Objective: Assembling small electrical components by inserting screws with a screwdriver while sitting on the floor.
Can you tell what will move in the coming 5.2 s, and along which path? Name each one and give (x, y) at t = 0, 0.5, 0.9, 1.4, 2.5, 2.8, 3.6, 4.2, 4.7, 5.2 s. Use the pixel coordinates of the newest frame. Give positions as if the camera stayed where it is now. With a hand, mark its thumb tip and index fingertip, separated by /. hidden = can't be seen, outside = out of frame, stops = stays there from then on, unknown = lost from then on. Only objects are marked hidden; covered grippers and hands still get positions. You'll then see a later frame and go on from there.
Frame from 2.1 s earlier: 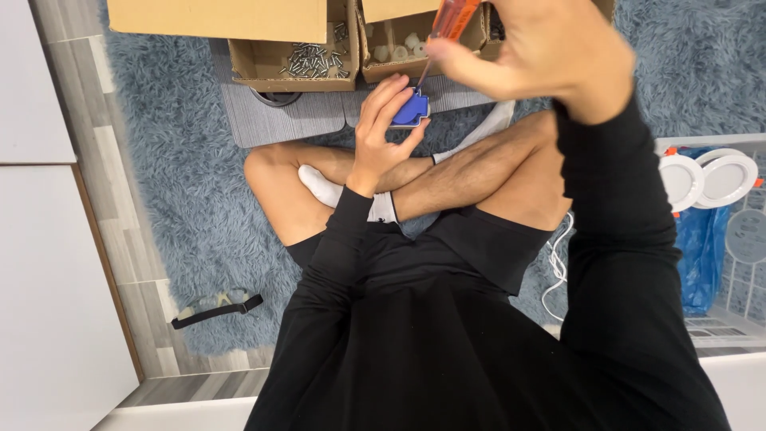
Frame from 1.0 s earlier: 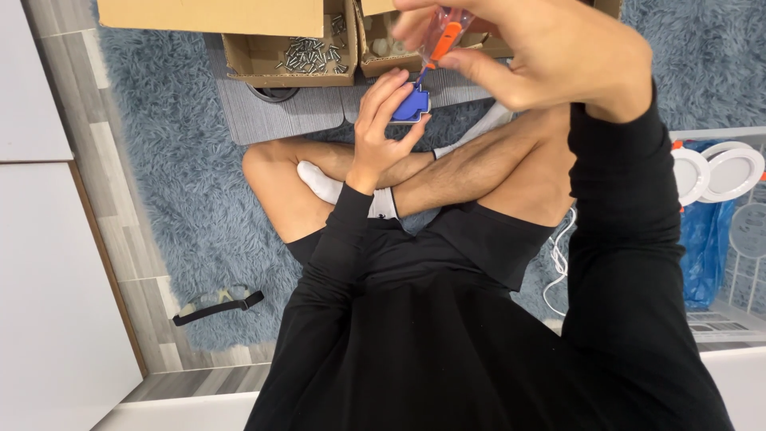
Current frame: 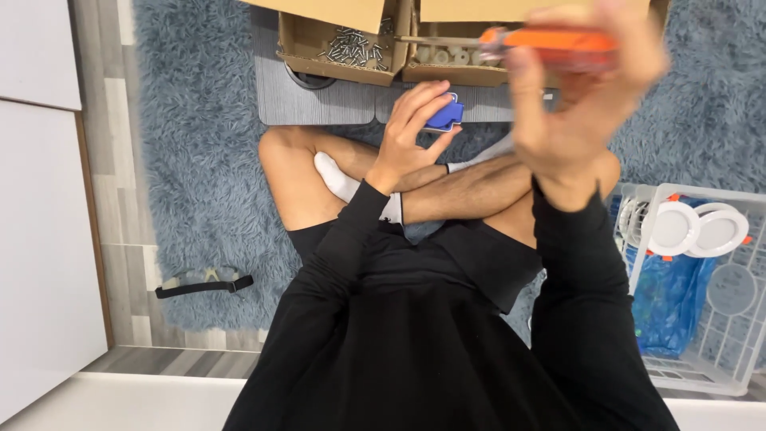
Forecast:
orange-handled screwdriver: (515, 46) (424, 39) (474, 49) (564, 129) (512, 162) (513, 166) (580, 113) (518, 95) (517, 100) (507, 96)
small metal screw: hidden hidden hidden (409, 115) (387, 161) (390, 164) (450, 134) (448, 125) stops
left hand: (457, 126)/(451, 96) (456, 131)/(451, 102) (462, 133)/(455, 96) (404, 141)/(391, 100) (383, 162)/(393, 155) (387, 166)/(395, 159) (447, 158)/(439, 118) (452, 131)/(446, 99) stops
right hand: (518, 43)/(605, 10) (418, 51)/(429, 16) (478, 51)/(526, 21) (600, 132)/(669, 114) (549, 159)/(592, 139) (550, 166)/(593, 144) (590, 109)/(710, 85) (524, 104)/(583, 48) (463, 104)/(545, 48) (498, 111)/(526, 52)

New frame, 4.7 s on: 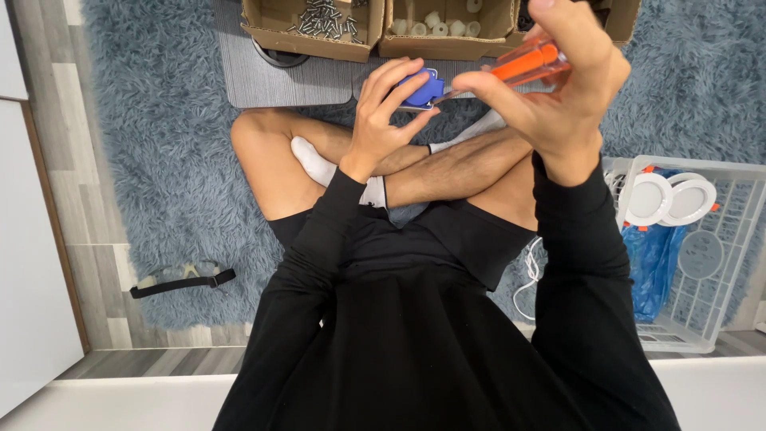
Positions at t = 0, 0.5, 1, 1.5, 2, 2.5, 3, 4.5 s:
orange-handled screwdriver: (505, 71) (496, 66) (504, 64) (491, 70) (499, 66) (488, 67) (495, 56) (487, 68)
right hand: (448, 77)/(535, 11) (484, 83)/(516, 15) (440, 66)/outside (490, 89)/outside (462, 29)/outside (489, 78)/(484, 16) (441, 39)/outside (480, 91)/(474, 27)

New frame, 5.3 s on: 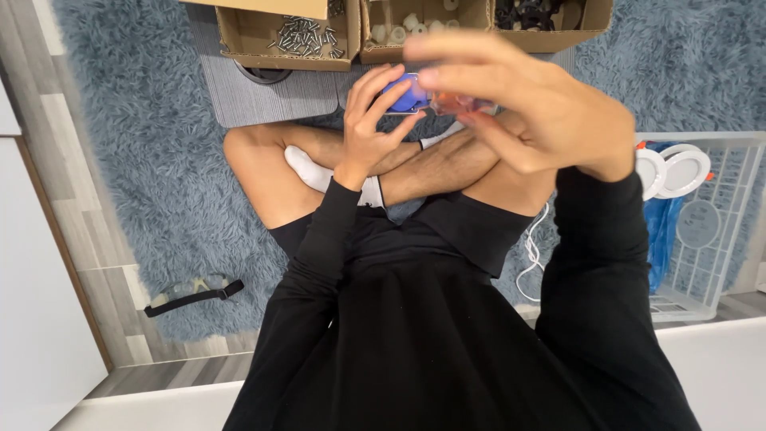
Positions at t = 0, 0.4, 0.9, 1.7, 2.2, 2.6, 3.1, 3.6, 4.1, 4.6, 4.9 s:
orange-handled screwdriver: (452, 103) (457, 96) (451, 107) (475, 116) (440, 50) (389, 32) (384, 32) (384, 24) (394, 25) (472, 38) (482, 48)
left hand: (422, 111)/(411, 82) (423, 114)/(412, 84) (425, 116)/(414, 87) (423, 115)/(410, 90) (426, 117)/(413, 91) (426, 117)/(413, 91) (426, 114)/(412, 84) (427, 114)/(413, 84) (413, 134)/(386, 101) (322, 81)/(296, 55) (337, 62)/(323, 40)
right hand: (467, 107)/(426, 81) (431, 84)/(453, 51) (454, 127)/(460, 106) (492, 114)/(538, 96) (483, 66)/(520, 32) (399, 43)/(417, 20) (390, 46)/(409, 17) (389, 34)/(410, 2) (404, 34)/(428, 6) (524, 32)/(552, 11) (543, 38)/(566, 20)

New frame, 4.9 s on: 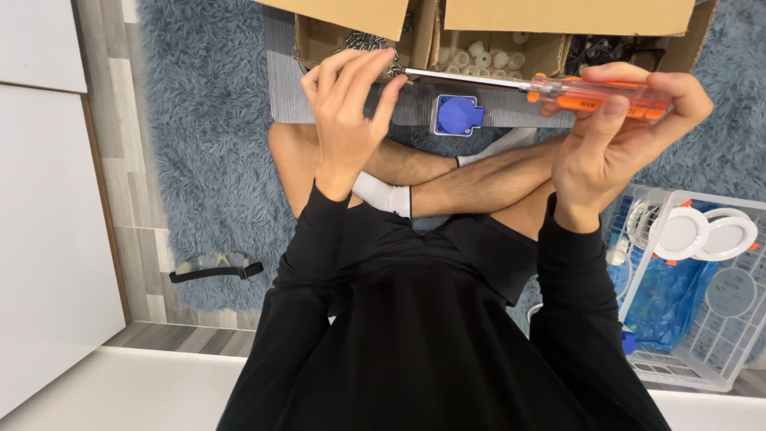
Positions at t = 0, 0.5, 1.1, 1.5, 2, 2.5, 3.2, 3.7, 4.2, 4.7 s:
orange-handled screwdriver: (557, 93) (569, 105) (565, 141) (458, 179) (372, 174) (419, 133) (452, 153) (456, 154) (461, 155) (467, 152)
small metal screw: (400, 69) (402, 90) (438, 165) (439, 158) (440, 143) (455, 130) hidden hidden hidden hidden
left hand: (402, 76)/(394, 54) (404, 95)/(408, 79) (443, 175)/(450, 147) (454, 180)/(465, 153) (391, 179)/(354, 173) (431, 139)/(413, 122) (456, 160)/(484, 140) (481, 178)/(489, 145) (491, 175)/(492, 141) (484, 175)/(494, 133)
right hand: (622, 96)/(651, 83) (642, 107)/(675, 90) (610, 140)/(668, 95) (437, 186)/(458, 140) (445, 147)/(473, 108) (442, 140)/(462, 110) stops

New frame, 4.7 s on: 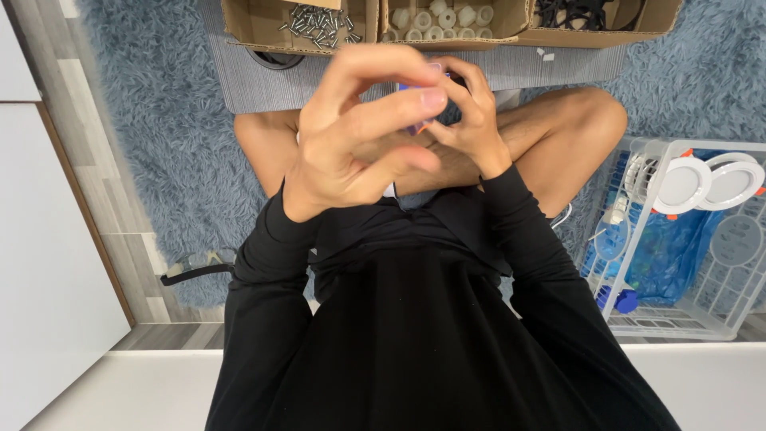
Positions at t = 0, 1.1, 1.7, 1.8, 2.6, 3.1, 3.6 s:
left hand: (439, 150)/(439, 100) (449, 135)/(444, 103) (418, 113)/(439, 101) (425, 128)/(443, 104) (431, 133)/(443, 108) (443, 146)/(441, 105) (449, 137)/(442, 107)

